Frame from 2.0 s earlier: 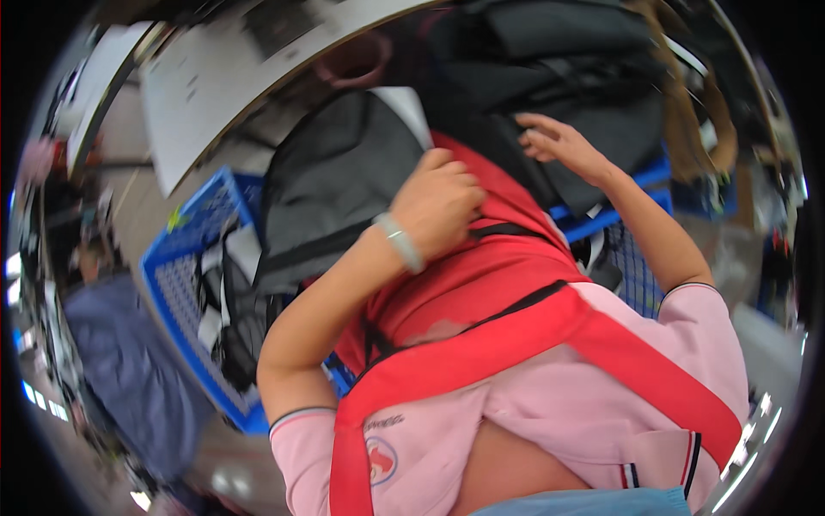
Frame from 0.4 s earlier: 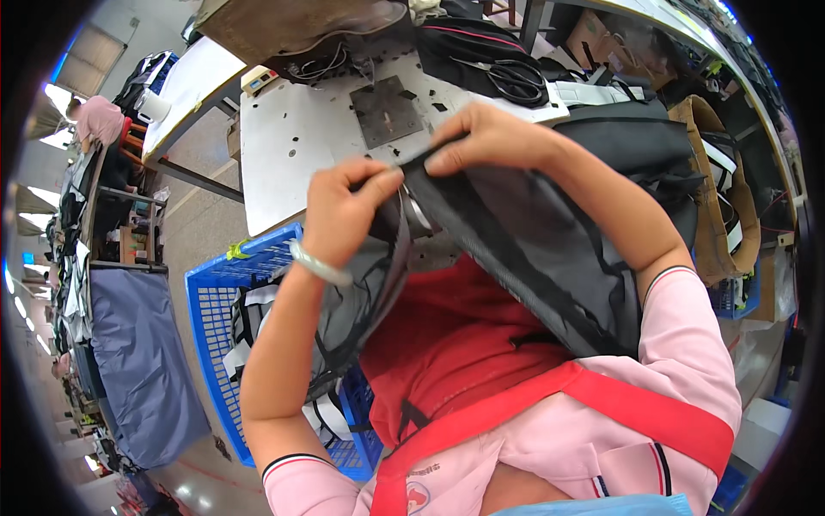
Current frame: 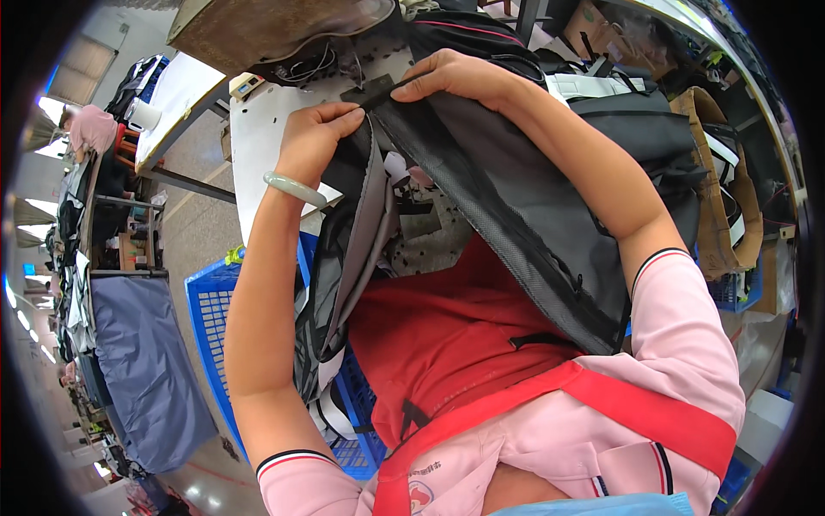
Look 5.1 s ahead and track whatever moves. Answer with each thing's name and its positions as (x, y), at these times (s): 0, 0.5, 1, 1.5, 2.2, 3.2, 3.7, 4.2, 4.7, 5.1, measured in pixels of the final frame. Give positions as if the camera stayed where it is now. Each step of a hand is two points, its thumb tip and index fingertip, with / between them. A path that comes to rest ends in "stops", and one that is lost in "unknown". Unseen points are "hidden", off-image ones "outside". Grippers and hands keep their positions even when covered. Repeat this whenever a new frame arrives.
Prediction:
gray and black mesh bag panel: (516, 213) (507, 197) (628, 306) hidden hidden hidden hidden hidden hidden hidden
gray and black mesh bag panel: (346, 245) (351, 213) (394, 282) (410, 295) (419, 286) (610, 350) (588, 273) (552, 232) (539, 229) (520, 187)
gray and black mesh bag panel: hidden hidden hidden (304, 353) (304, 353) (367, 294) (375, 280) (380, 248) (373, 247) (364, 203)
left hand: (359, 114)/(362, 111) (348, 98)/(350, 93) (387, 218)/(391, 211) (545, 319)/(550, 315) (358, 344)/(343, 325) (440, 303)/(469, 287) (399, 203)/(399, 204) (392, 188)/(390, 201) (389, 195)/(381, 206) (364, 115)/(365, 116)
right hand: (399, 98)/(397, 96) (385, 81)/(384, 81) (573, 283)/(567, 273) (514, 242)/(507, 228) (552, 245)/(542, 238) (503, 332)/(520, 304) (463, 182)/(467, 168) (430, 162)/(428, 160) (431, 162)/(440, 158) (413, 91)/(413, 98)

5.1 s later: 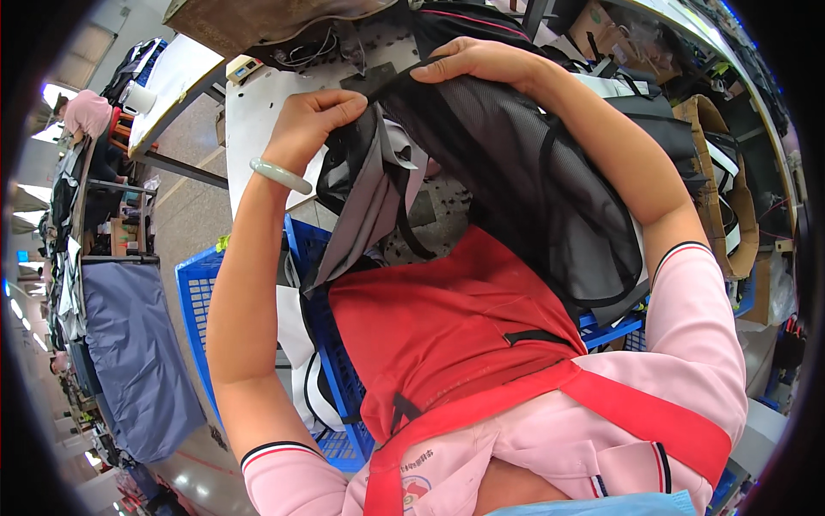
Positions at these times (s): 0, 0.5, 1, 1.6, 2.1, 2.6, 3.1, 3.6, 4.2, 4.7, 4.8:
gray and black mesh bag panel: (528, 187) (505, 165) (565, 274) (611, 374) hidden hidden hidden hidden hidden hidden hidden
gray and black mesh bag panel: (361, 193) (362, 178) (401, 219) (442, 283) (411, 297) (435, 310) (548, 319) (513, 209) (497, 184) (601, 308) (619, 349)
gray and black mesh bag panel: hidden hidden hidden hidden hidden (294, 320) (368, 354) (337, 247) (339, 232) (366, 304) (368, 298)
left hand: (364, 103)/(366, 104) (352, 80)/(355, 77) (360, 187)/(365, 182) (510, 336)/(511, 327) (371, 296)/(376, 272) (363, 274)/(376, 253) (425, 239)/(429, 220) (370, 107)/(371, 109) (342, 79)/(342, 78) (355, 212)/(372, 208) (358, 205)/(369, 198)
right hand: (416, 79)/(416, 87) (407, 53)/(405, 63) (568, 238)/(570, 238) (600, 287)/(602, 288) (445, 299)/(428, 288) (474, 270)/(434, 231) (460, 234)/(458, 206) (399, 100)/(408, 89) (386, 55)/(392, 48) (612, 373)/(609, 372) (607, 407)/(606, 408)

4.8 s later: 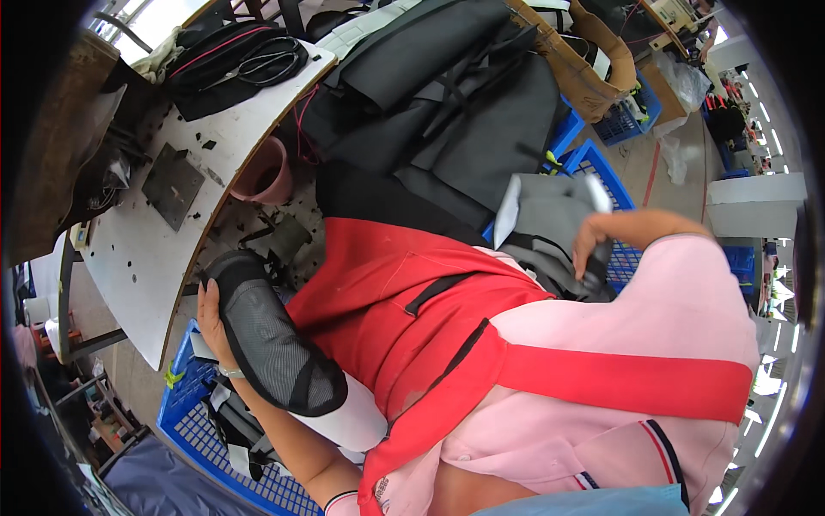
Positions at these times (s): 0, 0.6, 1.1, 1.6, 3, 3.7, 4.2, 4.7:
gray and black mesh bag panel: (284, 348) (313, 345) (311, 316) (273, 334) (251, 181) (568, 230) hidden hidden
gray and black mesh bag panel: hidden (217, 408) (219, 361) (244, 469) (143, 292) (202, 354) (303, 283) (239, 286)
gray and black mesh bag panel: hidden hidden hidden hidden hidden hidden (265, 414) (232, 406)
left hand: (211, 285)/(219, 270) (238, 225)/(235, 218) (254, 373)/(257, 362) (287, 376)/(284, 375) (133, 195)/(136, 185) (325, 246)/(316, 235) (329, 299)/(314, 276) (254, 345)/(250, 337)
right hand: (579, 281)/(580, 282) (357, 329)/(304, 251) (354, 234)/(346, 215) (320, 314)/(274, 303) (153, 142)/(161, 141) (611, 265)/(609, 264) (373, 195)/(346, 171) (411, 60)/(387, 50)

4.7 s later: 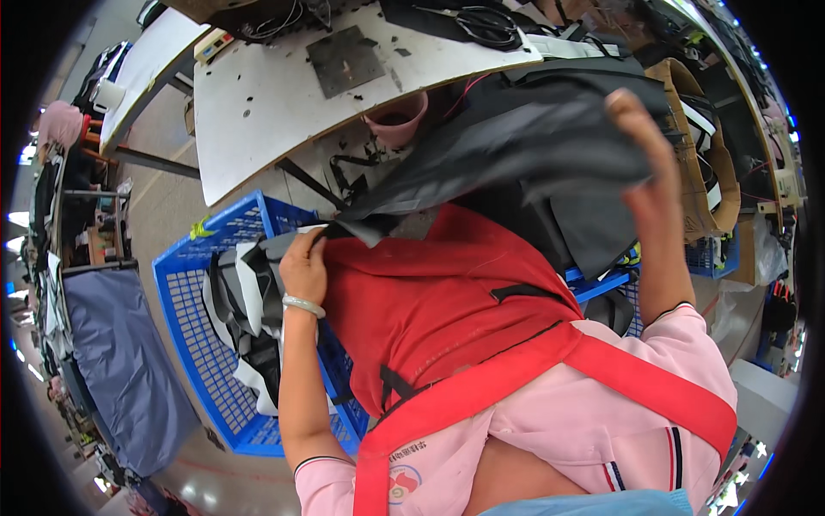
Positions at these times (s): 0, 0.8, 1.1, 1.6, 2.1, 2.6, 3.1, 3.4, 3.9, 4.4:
gray and black mesh bag panel: (503, 155) (510, 210) (508, 176) (468, 138) (434, 103) (425, 97) (496, 206) (614, 306) hidden hidden
gray and black mesh bag panel: (264, 277) (378, 300) (370, 240) (316, 199) (306, 148) (304, 152) (338, 170) (407, 222) (380, 198) (343, 227)
gray and black mesh bag panel: hidden hidden hidden hidden hidden hidden hidden hidden (276, 266) (271, 305)
left hand: (320, 239)/(321, 230) (393, 206)/(401, 184) (375, 145)/(384, 127) (331, 106)/(350, 94) (314, 54)/(334, 48) (305, 45)/(323, 42) (299, 78)/(325, 76) (399, 103)/(419, 104) (341, 222)/(331, 211) (299, 232)/(293, 214)
right hand: (625, 111)/(610, 92) (480, 202)/(429, 151) (463, 140)/(436, 64) (412, 103)/(389, 87) (379, 38)/(387, 29) (371, 27)/(374, 21) (564, 237)/(553, 236) (621, 374)/(623, 372) (411, 224)/(384, 206) (450, 199)/(437, 193)

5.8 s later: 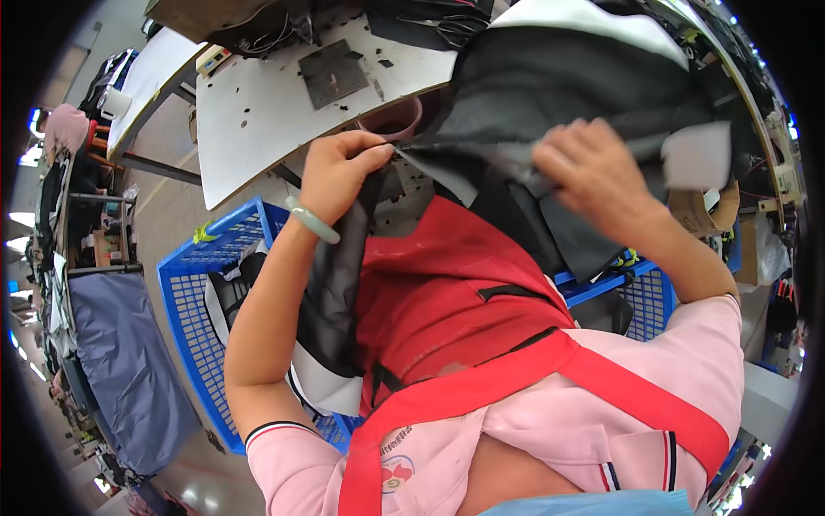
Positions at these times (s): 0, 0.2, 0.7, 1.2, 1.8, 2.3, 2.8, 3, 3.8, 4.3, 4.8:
gray and black mesh bag panel: (567, 110) (496, 163) (506, 185) (460, 158) (446, 144) (584, 289) hidden hidden hidden hidden hidden
gray and black mesh bag panel: (333, 290) (349, 318) (296, 240) (299, 207) (290, 191) (332, 295) (353, 273) (354, 286) (404, 265) (422, 180) (429, 129)
gray and black mesh bag panel: hidden hidden hidden hidden hidden hidden (260, 284) (260, 284) (257, 289) (241, 272) (289, 210)
left hand: (390, 157)/(392, 157) (435, 192)/(437, 191) (332, 119)/(341, 119) (310, 70)/(319, 72) (290, 49)/(300, 46) (344, 255)/(343, 247) (395, 176)/(393, 174) (408, 188)/(406, 183) (304, 310)/(302, 311) (443, 238)/(408, 228) (325, 121)/(334, 120)
right hand: (560, 192)/(547, 170) (530, 226)/(499, 189) (381, 108)/(379, 102) (352, 63)/(353, 57) (348, 24)/(350, 19) (593, 321)/(598, 319) (512, 198)/(506, 181) (405, 251)/(405, 257) (494, 153)/(492, 156) (464, 228)/(423, 197) (358, 95)/(360, 96)

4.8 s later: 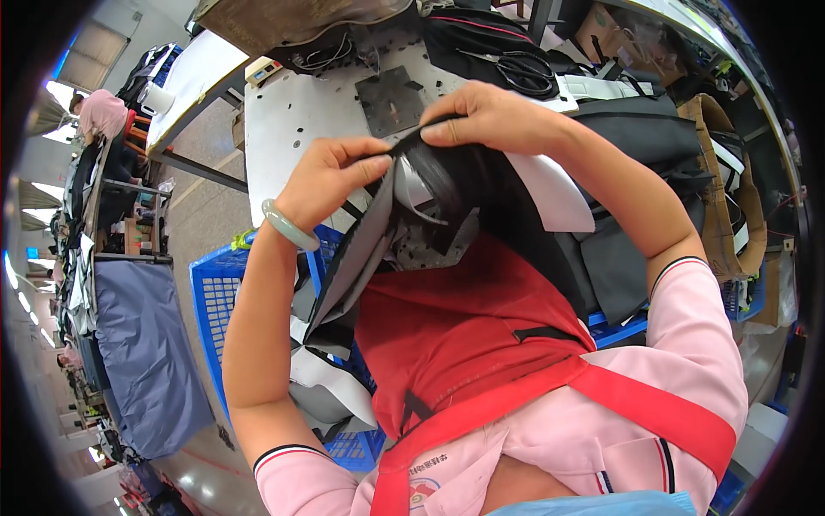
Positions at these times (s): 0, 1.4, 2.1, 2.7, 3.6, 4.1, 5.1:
gray and black mesh bag panel: (496, 187) (538, 223) hidden hidden hidden hidden hidden
gray and black mesh bag panel: (355, 258) (377, 205) (387, 301) (426, 290) (584, 313) (551, 211) (514, 157)
gray and black mesh bag panel: hidden hidden (314, 370) (314, 370) (369, 378) (352, 275) (360, 213)
left hand: (388, 162)/(395, 159) (318, 124)/(330, 118) (498, 295)/(502, 289) (354, 322)/(351, 330) (459, 322)/(468, 305) (398, 162)/(403, 163) (363, 81)/(364, 78)
right hand: (424, 140)/(423, 137) (521, 150)/(521, 163) (554, 283)/(538, 233) (549, 266)/(531, 271) (517, 315)/(507, 280) (460, 134)/(460, 121) (415, 67)/(417, 58)

